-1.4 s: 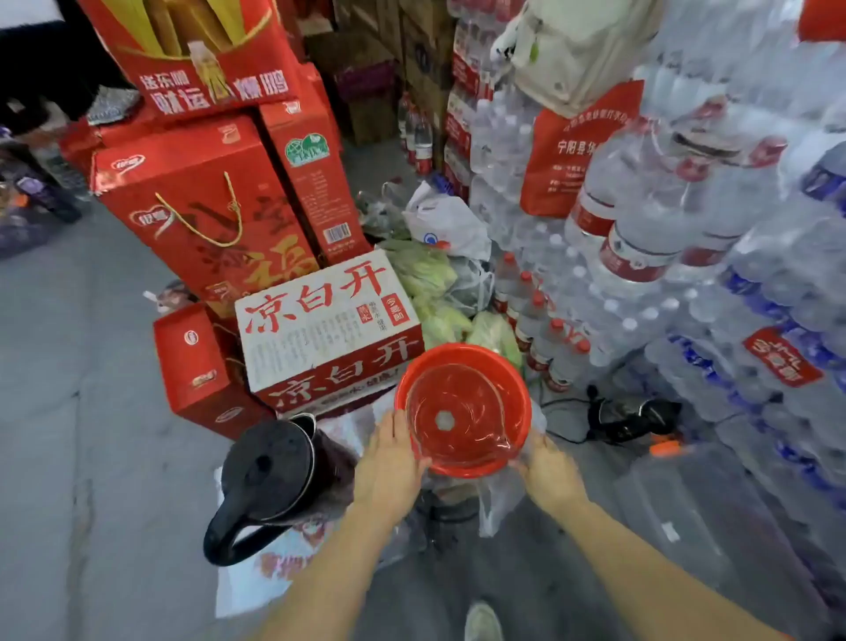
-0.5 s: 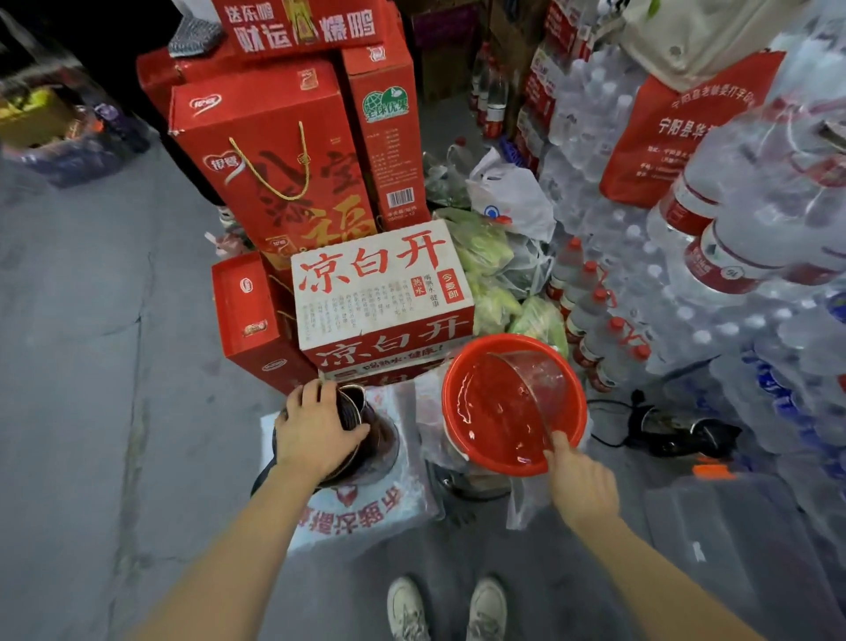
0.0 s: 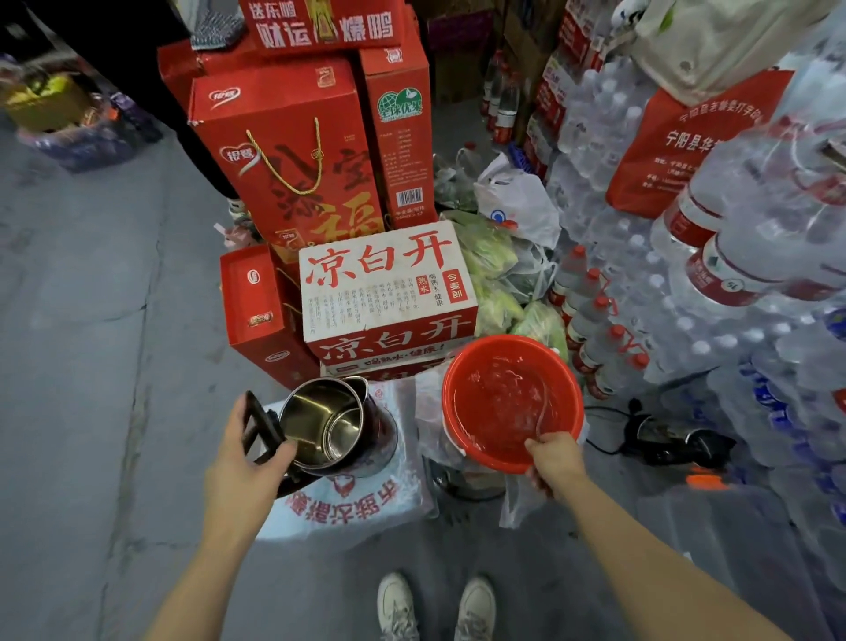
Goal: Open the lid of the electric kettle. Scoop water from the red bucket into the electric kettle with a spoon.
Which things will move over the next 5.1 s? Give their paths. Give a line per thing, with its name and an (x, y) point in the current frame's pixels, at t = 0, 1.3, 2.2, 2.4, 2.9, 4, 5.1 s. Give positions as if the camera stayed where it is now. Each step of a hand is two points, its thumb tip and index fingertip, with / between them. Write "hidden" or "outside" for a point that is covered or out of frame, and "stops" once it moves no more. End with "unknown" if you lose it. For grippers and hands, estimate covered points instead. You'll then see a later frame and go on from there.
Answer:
black and dark red electric kettle: (336, 430) (316, 440) (286, 455) (284, 456) (281, 454) (305, 446) (330, 436)
clear plastic water ladle: (505, 400) (522, 405) (370, 402) (371, 396) (357, 389) (451, 387) (511, 405)
left hand: (295, 438)/(245, 388) (274, 443)/(232, 379) (261, 451)/(224, 385) (259, 451)/(222, 385) (256, 453)/(215, 384) (257, 455)/(215, 386) (254, 450)/(220, 391)
right hand: (531, 442)/(528, 458) (533, 483)/(534, 458) (403, 475)/(407, 432) (405, 466)/(408, 421) (387, 461)/(402, 411) (477, 454)/(483, 410) (533, 457)/(547, 437)

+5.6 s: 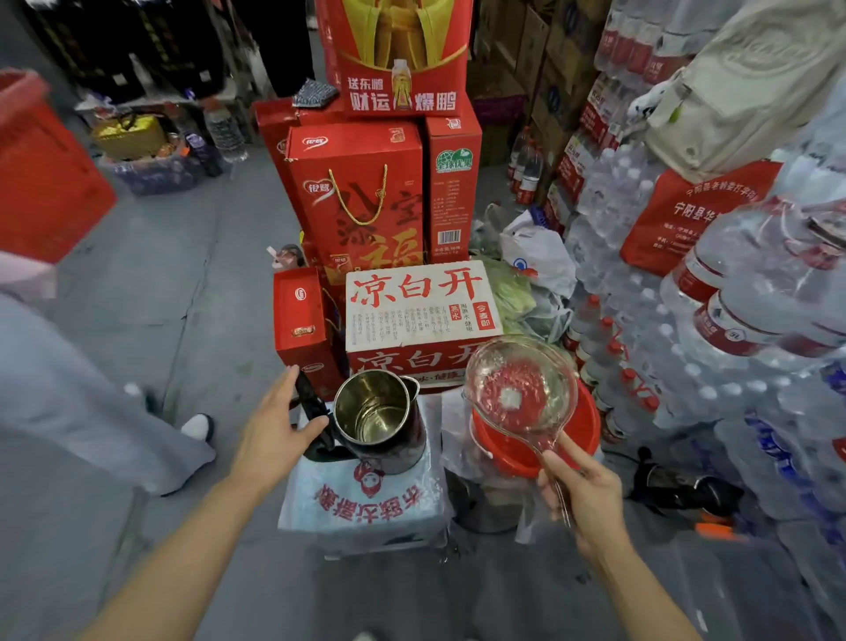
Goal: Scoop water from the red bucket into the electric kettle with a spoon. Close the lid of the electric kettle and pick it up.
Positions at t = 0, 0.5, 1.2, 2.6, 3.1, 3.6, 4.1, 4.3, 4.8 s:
black and dark red electric kettle: (378, 420) (363, 426) (352, 423) (351, 424) (365, 416) (373, 414) (367, 406) (366, 405) (376, 409)
clear plastic water ladle: (521, 389) (445, 386) (433, 375) (395, 357) (539, 410) (526, 421) stops
left hand: (327, 419)/(302, 362) (322, 417)/(292, 366) (320, 414)/(289, 363) (318, 416)/(287, 364) (329, 431)/(277, 379) (378, 429)/(345, 378) (331, 423)/(328, 404) (331, 431)/(330, 416) (342, 434)/(338, 406)
right hand: (542, 451)/(558, 427) (463, 455)/(479, 420) (449, 437)/(459, 397) (439, 449)/(415, 399) (533, 457)/(573, 440) (443, 408)/(464, 394) (383, 404)/(415, 387) (383, 405)/(415, 388) (396, 415)/(417, 393)

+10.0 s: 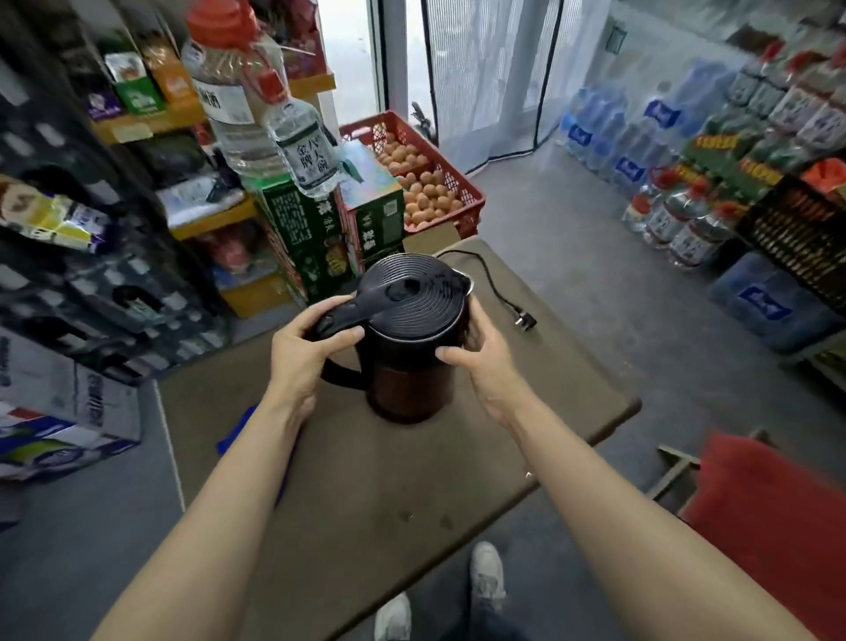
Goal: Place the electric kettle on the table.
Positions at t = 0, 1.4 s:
left hand: (364, 332)/(350, 298) (363, 359)/(345, 330)

